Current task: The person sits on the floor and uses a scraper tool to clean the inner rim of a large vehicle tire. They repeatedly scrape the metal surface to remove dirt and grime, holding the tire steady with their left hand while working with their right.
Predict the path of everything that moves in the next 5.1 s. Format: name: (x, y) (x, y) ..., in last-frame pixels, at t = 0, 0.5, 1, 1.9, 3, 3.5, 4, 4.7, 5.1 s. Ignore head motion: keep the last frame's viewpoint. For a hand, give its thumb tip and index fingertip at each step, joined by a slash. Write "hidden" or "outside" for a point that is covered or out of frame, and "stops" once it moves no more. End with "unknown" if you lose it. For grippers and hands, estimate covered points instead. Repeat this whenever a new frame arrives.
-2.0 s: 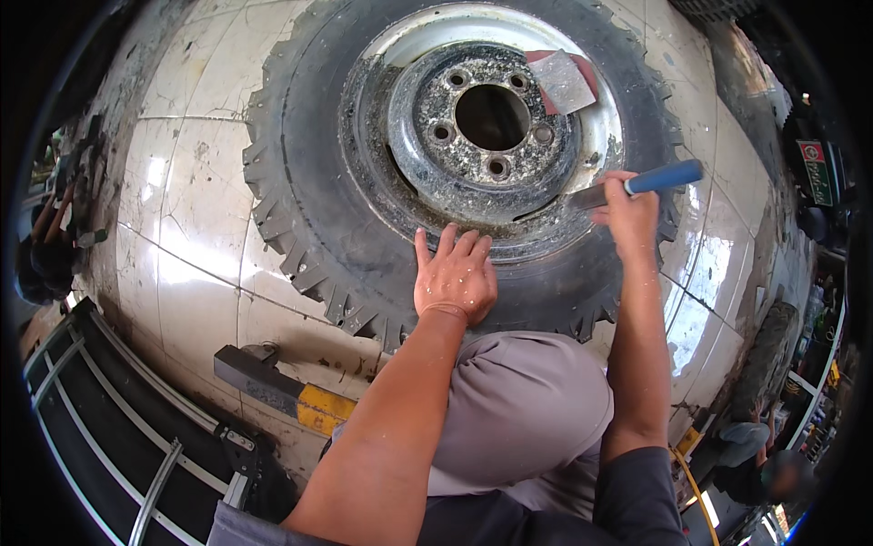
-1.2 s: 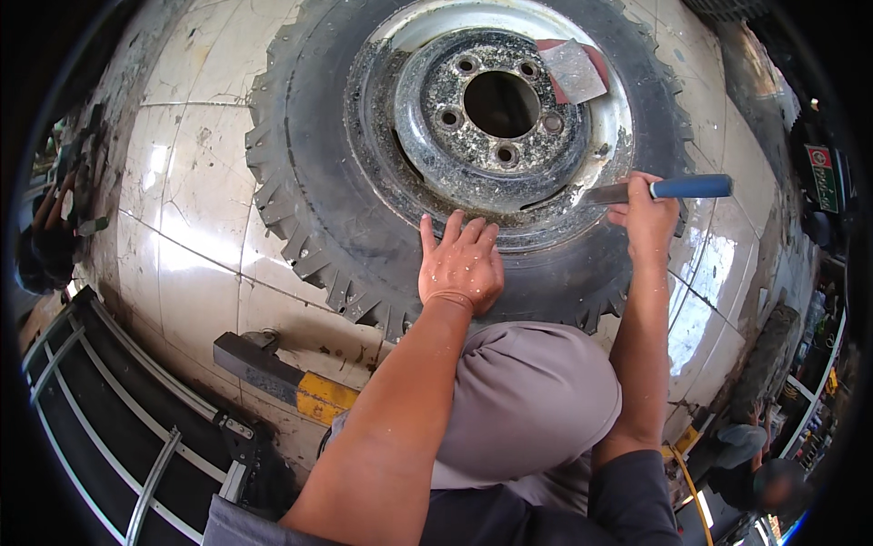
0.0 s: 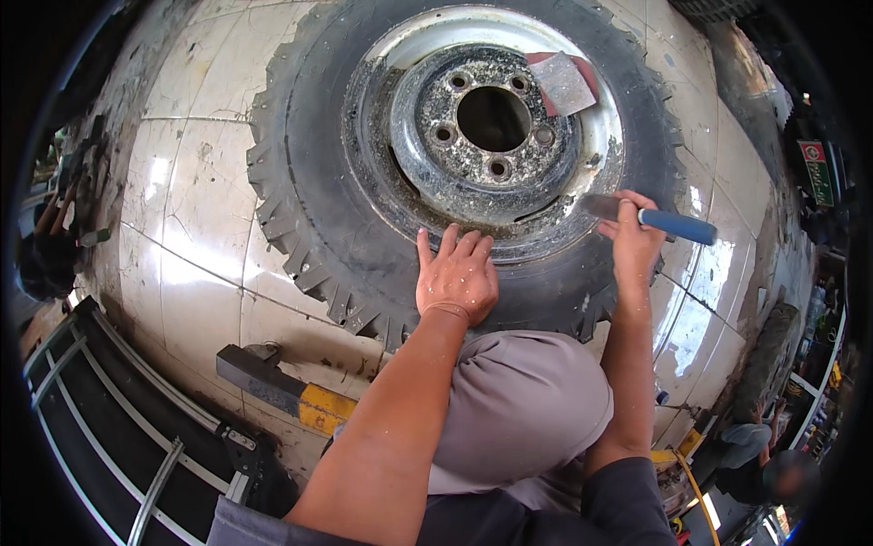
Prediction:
blue-handled metal scraper: (648, 218) (641, 213) (634, 224) (623, 229) (648, 217) (628, 220) (651, 228) (637, 221) (633, 215)
right hand: (627, 199)/(619, 193) (616, 194)/(613, 187) (616, 202)/(612, 194) (605, 209)/(599, 200) (626, 194)/(623, 186) (610, 201)/(607, 194) (631, 204)/(625, 194) (621, 202)/(615, 195) (613, 199)/(606, 193)

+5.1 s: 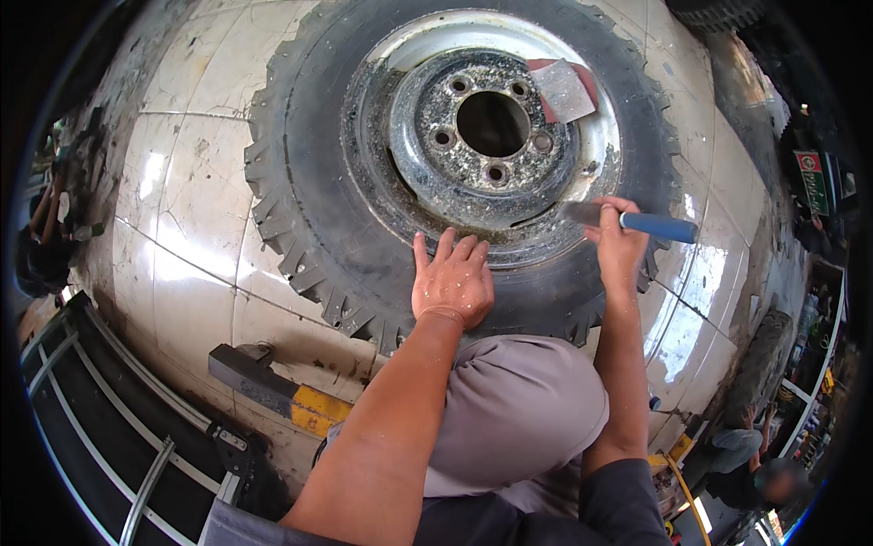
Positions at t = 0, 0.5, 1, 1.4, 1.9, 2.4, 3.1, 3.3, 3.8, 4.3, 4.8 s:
blue-handled metal scraper: (629, 221) (619, 190) (608, 192) (607, 196) (610, 209) (648, 222) (644, 214) (638, 202) (632, 218) (646, 229) (629, 202)
right hand: (609, 205)/(602, 199) (598, 182)/(599, 180) (586, 180)/(590, 180) (586, 190)/(589, 189) (589, 198)/(593, 192) (626, 201)/(619, 190) (614, 199)/(608, 193) (614, 186)/(608, 180) (610, 201)/(602, 196) (619, 207)/(612, 198) (604, 192)/(599, 190)

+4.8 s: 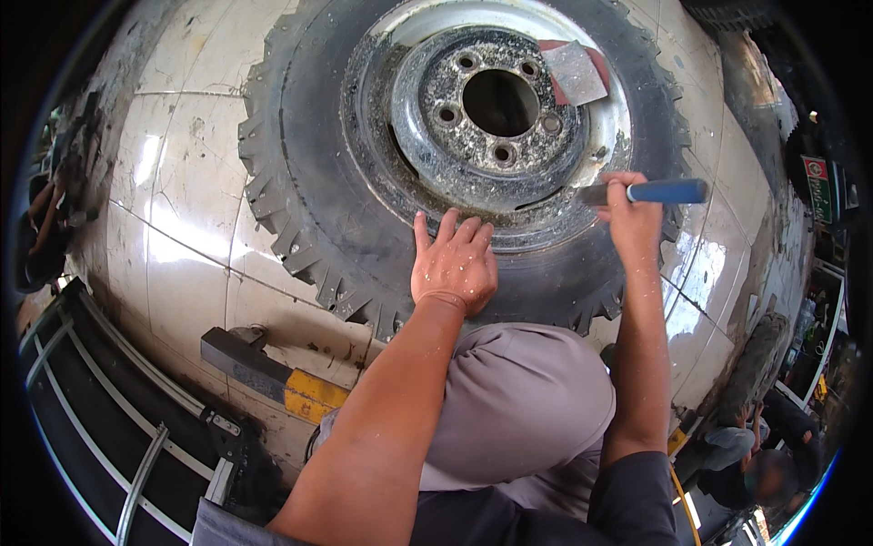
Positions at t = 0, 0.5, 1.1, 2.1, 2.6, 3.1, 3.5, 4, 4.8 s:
blue-handled metal scraper: (638, 192) (606, 163) (574, 155) (623, 175) (611, 173) (601, 171) (580, 176) (589, 156) (597, 170)
right hand: (614, 181)/(608, 178) (585, 160)/(591, 168) (559, 161)/(577, 164) (587, 178)/(595, 182) (580, 178)/(591, 184) (567, 178)/(585, 186) (554, 182)/(575, 191) (563, 165)/(581, 179) (566, 172)/(586, 188)

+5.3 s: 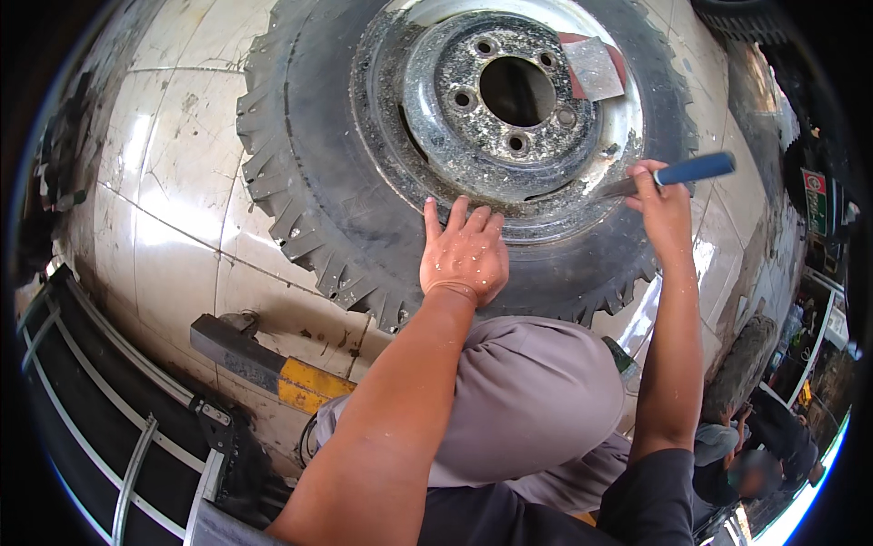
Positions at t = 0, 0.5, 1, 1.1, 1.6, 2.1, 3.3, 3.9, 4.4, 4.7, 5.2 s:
blue-handled metal scraper: (664, 176) (654, 175) (631, 146) (641, 142) (644, 156) (647, 179) (675, 189) (663, 192) (645, 169) (637, 158) (650, 146)
right hand: (636, 164)/(630, 166) (631, 166)/(625, 167) (613, 146)/(611, 162) (621, 142)/(618, 156) (624, 153)/(617, 164) (628, 164)/(621, 168) (644, 172)/(634, 167) (641, 178)/(631, 174) (628, 161)/(620, 165) (621, 146)/(619, 164) (622, 142)/(619, 157)

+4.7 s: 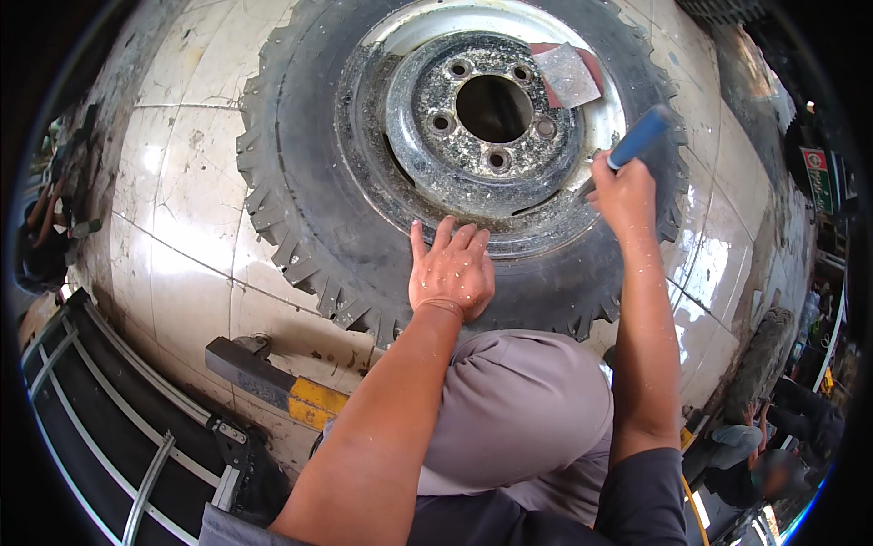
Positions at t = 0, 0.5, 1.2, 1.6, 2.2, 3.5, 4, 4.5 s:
blue-handled metal scraper: (618, 158) (630, 144) (626, 145) (631, 159) (630, 176) (629, 165) (632, 178) (648, 171)
right hand: (599, 149)/(601, 167) (600, 145)/(601, 160) (604, 148)/(607, 159) (608, 153)/(607, 165) (604, 167)/(604, 170) (608, 159)/(604, 169) (609, 170)/(600, 176) (609, 168)/(605, 171)

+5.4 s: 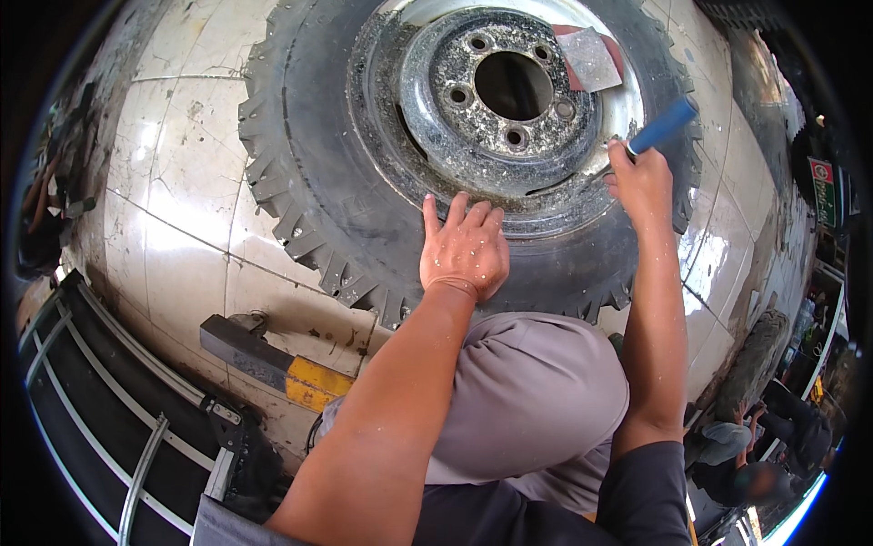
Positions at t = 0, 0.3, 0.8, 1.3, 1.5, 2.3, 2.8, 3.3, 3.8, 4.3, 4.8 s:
blue-handled metal scraper: (638, 145) (651, 152) (665, 160) (664, 165) (667, 173) (671, 158) (668, 135) (648, 121) (653, 135) (648, 138) (646, 139)
right hand: (614, 140)/(615, 155) (627, 146)/(624, 158) (636, 154)/(631, 157) (642, 157)/(635, 159) (650, 159)/(642, 163) (644, 149)/(636, 152) (638, 135)/(637, 143) (623, 124)/(630, 143) (632, 131)/(634, 144) (630, 134)/(630, 147) (621, 138)/(621, 156)

